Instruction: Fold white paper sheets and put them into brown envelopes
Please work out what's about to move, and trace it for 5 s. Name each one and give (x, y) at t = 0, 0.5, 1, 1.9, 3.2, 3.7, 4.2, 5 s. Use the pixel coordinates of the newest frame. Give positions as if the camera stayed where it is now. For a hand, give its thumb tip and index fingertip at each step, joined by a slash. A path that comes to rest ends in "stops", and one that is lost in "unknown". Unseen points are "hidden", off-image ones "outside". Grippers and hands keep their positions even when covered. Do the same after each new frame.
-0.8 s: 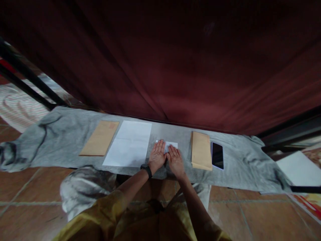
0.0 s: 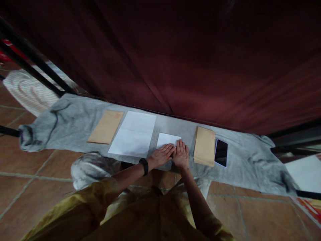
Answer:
left hand: (171, 157)/(175, 149) (171, 164)/(173, 149) (170, 164)/(172, 149) (168, 156)/(169, 145) (170, 157)/(171, 145) (197, 160)/(202, 153) unknown
right hand: (176, 150)/(178, 141) (177, 150)/(178, 142) (179, 150)/(181, 142) (177, 148)/(178, 141) (215, 160)/(218, 152) (215, 164)/(214, 159) (214, 165)/(212, 160) (194, 155)/(193, 149)

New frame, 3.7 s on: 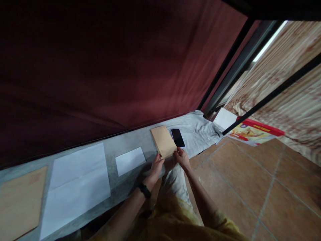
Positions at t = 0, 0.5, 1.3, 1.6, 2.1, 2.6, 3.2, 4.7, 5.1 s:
right hand: (177, 152)/(175, 148) (176, 153)/(174, 150) (157, 158)/(155, 152) (133, 167)/(129, 161) (134, 161)/(130, 156) (133, 163)/(132, 155) (140, 160)/(140, 151) (142, 164)/(136, 162) (135, 168)/(133, 160)

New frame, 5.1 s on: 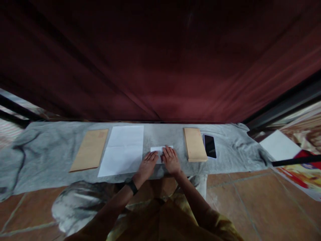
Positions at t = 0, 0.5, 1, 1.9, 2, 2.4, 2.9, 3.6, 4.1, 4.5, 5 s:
left hand: (152, 164)/(159, 158) (164, 158)/(161, 148) (161, 159)/(156, 148) (164, 160)/(164, 151) (165, 161)/(165, 151) (166, 160)/(167, 152) (168, 157)/(168, 149) (163, 157)/(161, 148) (161, 162)/(160, 152) (161, 173)/(159, 160) (161, 176)/(159, 163)
right hand: (164, 156)/(163, 149) (165, 157)/(165, 148) (174, 154)/(173, 149) (175, 150)/(172, 151) (175, 150)/(172, 151) (174, 151)/(172, 151) (175, 150)/(174, 150) (168, 155)/(171, 147) stops

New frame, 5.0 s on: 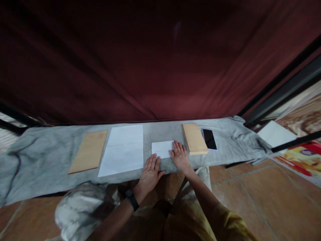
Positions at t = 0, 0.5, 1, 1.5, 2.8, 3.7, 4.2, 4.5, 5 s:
left hand: (163, 171)/(160, 158) (163, 160)/(160, 151) (165, 155)/(164, 146) (164, 155)/(163, 146) (157, 144)/(158, 144) (157, 159)/(163, 154) (167, 154)/(165, 145) (166, 156)/(161, 146) (168, 157)/(168, 148)
right hand: (171, 152)/(173, 143) (175, 152)/(174, 146) (176, 154)/(174, 146) (168, 151)/(167, 145) (173, 141)/(170, 141) (170, 152)/(165, 147) (168, 154)/(167, 145) (171, 153)/(171, 145) (172, 154)/(172, 145)

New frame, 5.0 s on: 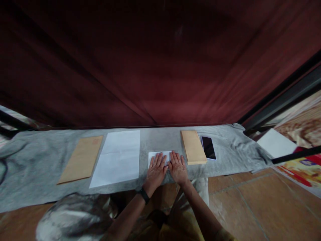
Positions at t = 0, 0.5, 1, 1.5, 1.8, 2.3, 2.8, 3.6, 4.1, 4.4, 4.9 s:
small folded white paper: (160, 160) (161, 161) (161, 162) (160, 161) (161, 161) (161, 161) (162, 160) (166, 159) (168, 157) (164, 151) (161, 158)
left hand: (165, 167)/(165, 157) (162, 168)/(160, 157) (163, 169)/(164, 159) (162, 170)/(164, 160) (159, 169)/(160, 161) (157, 169)/(160, 160) (154, 166)/(155, 155) (157, 166)/(157, 166) (155, 173)/(164, 161) (155, 159)/(159, 154) (153, 158)/(153, 157)
right hand: (170, 163)/(170, 154) (170, 164)/(171, 154) (168, 162)/(166, 153) (168, 164)/(169, 154) (172, 159)/(170, 154) (172, 155)/(170, 152) (170, 155)/(170, 155) (171, 159)/(171, 158) (172, 157)/(173, 156) (177, 153)/(174, 154) (170, 159)/(171, 160)

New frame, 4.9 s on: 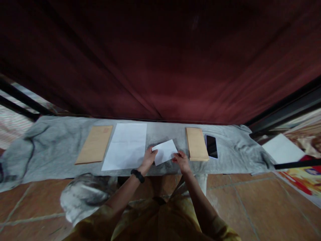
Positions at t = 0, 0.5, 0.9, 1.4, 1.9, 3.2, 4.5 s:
small folded white paper: (165, 151) (164, 152) (166, 151) (165, 145) (162, 151) stops
left hand: (158, 151)/(157, 150) (158, 151)/(157, 151) (157, 151)/(157, 150) (157, 148)/(157, 147) (155, 162)/(160, 161) (162, 159)/(164, 150) (162, 158)/(161, 148)
right hand: (173, 153)/(175, 154) (177, 153)/(176, 149) (161, 158)/(163, 149) (177, 151)/(180, 143) (173, 155)/(171, 148) (164, 155)/(163, 147) (166, 154)/(169, 145)

